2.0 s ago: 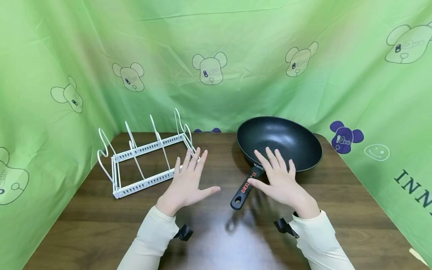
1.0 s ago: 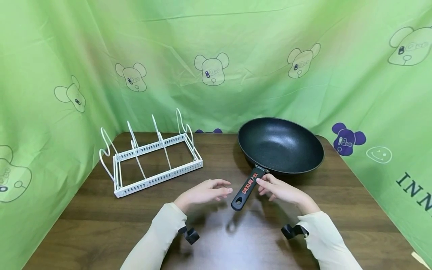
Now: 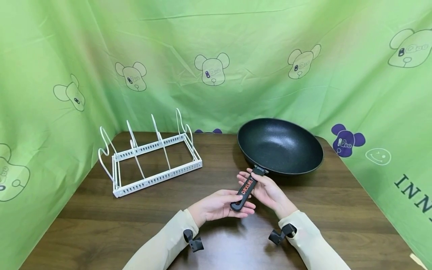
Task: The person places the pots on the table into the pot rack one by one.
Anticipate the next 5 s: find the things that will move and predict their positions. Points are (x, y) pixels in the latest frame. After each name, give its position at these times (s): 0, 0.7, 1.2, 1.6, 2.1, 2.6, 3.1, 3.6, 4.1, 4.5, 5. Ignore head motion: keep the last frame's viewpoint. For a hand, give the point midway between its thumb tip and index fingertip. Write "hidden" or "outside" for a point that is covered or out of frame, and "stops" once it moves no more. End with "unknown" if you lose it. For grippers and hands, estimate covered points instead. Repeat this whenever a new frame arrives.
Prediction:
black wok with long handle: (278, 149) (277, 149) (274, 148) (275, 139) (271, 136) (270, 133) (271, 129) (271, 120) (256, 114) (249, 108) (237, 102)
left hand: (258, 198) (261, 204) (262, 213) (262, 215) (263, 213) (257, 207) (247, 200) (249, 209) (256, 225) (254, 225) (249, 223)
right hand: (261, 171) (264, 174) (263, 180) (262, 180) (258, 181) (256, 175) (253, 167) (255, 171) (251, 178) (246, 177) (238, 174)

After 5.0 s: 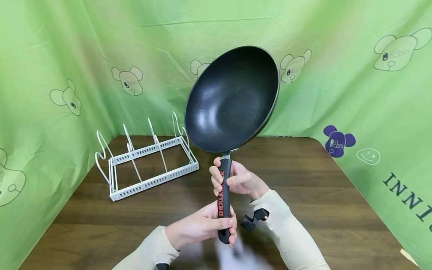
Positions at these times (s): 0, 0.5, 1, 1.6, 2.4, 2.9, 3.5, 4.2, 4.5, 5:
black wok with long handle: (232, 104) (219, 104) (209, 102) (192, 99) (178, 100) (169, 107) (168, 115) (169, 127) stops
left hand: (245, 221) (238, 220) (234, 218) (219, 214) (198, 212) (189, 211) (192, 216) (192, 218) stops
right hand: (233, 174) (225, 174) (218, 173) (204, 173) (187, 175) (179, 177) (179, 183) (181, 188) stops

